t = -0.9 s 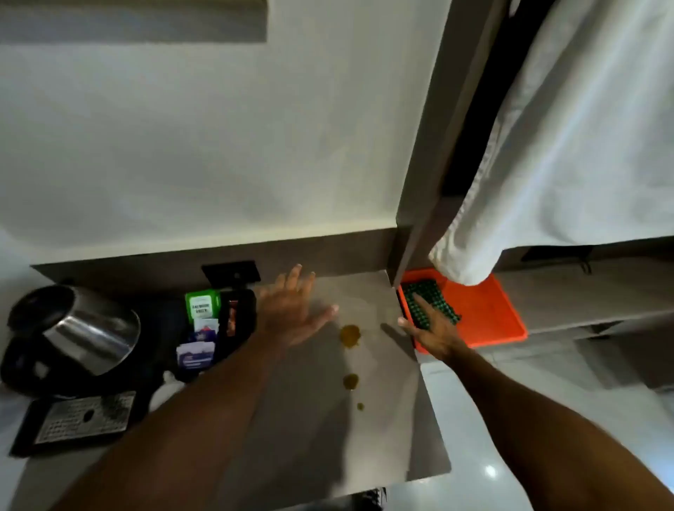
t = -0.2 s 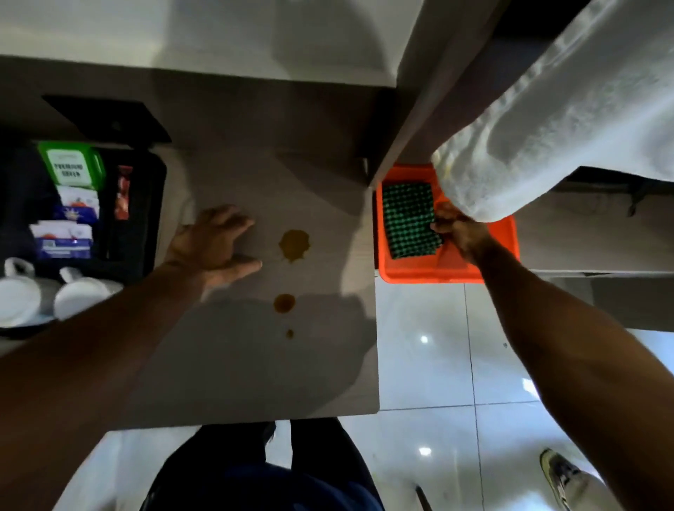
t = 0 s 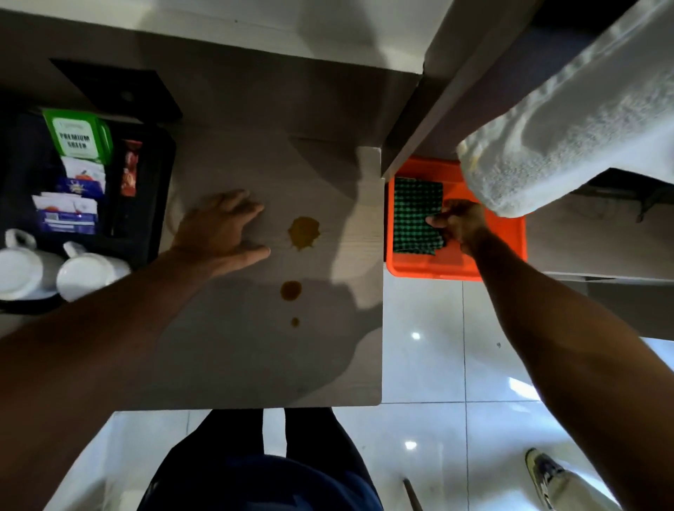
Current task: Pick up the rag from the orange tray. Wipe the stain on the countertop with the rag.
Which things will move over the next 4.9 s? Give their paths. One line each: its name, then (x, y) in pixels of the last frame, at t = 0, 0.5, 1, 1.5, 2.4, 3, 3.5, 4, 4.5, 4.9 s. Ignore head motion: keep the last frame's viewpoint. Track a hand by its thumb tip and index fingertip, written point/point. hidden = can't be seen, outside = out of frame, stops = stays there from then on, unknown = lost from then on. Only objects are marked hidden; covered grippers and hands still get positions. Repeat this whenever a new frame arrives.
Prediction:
green checkered rag: (417, 216) (412, 219) (323, 197) (302, 207) (298, 193) (249, 210) (271, 263) (279, 296) (311, 339) (253, 358)
left hand: (269, 251)/(260, 201) (270, 253)/(259, 201) (259, 285)/(246, 231) (225, 327)/(219, 283) (225, 327)/(218, 283) (224, 326)/(214, 283) (220, 325)/(205, 284) (207, 326)/(198, 289) stops
right hand: (428, 226)/(438, 216) (417, 231)/(423, 212) (347, 224)/(348, 200) (284, 219)/(301, 190) (293, 219)/(302, 189) (242, 238)/(244, 205) (269, 293)/(267, 258) (280, 325)/(278, 292) (312, 352)/(310, 317) (252, 378)/(247, 341)

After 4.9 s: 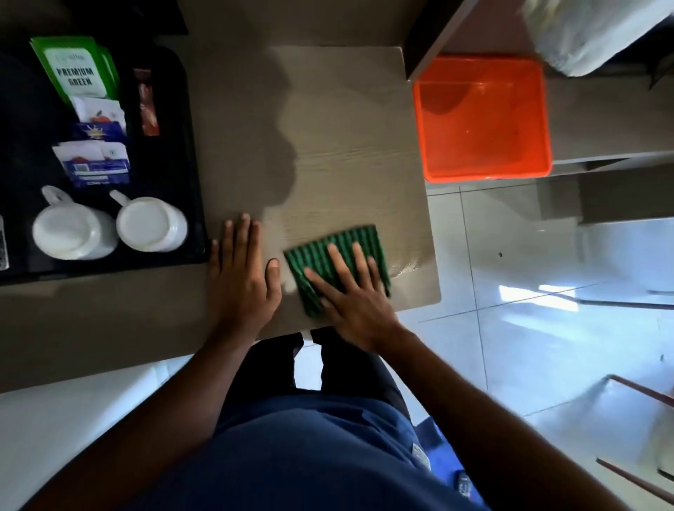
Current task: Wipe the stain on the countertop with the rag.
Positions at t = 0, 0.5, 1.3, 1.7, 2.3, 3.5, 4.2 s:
green checkered rag: (337, 270) (328, 128) (329, 151) (343, 182) (342, 216) (401, 273) (366, 310)
right hand: (323, 299)/(310, 267) (302, 156)/(303, 121) (303, 180)/(302, 146) (310, 209)/(312, 171) (309, 243)/(310, 205) (370, 298)/(375, 262) (378, 341)/(361, 306)

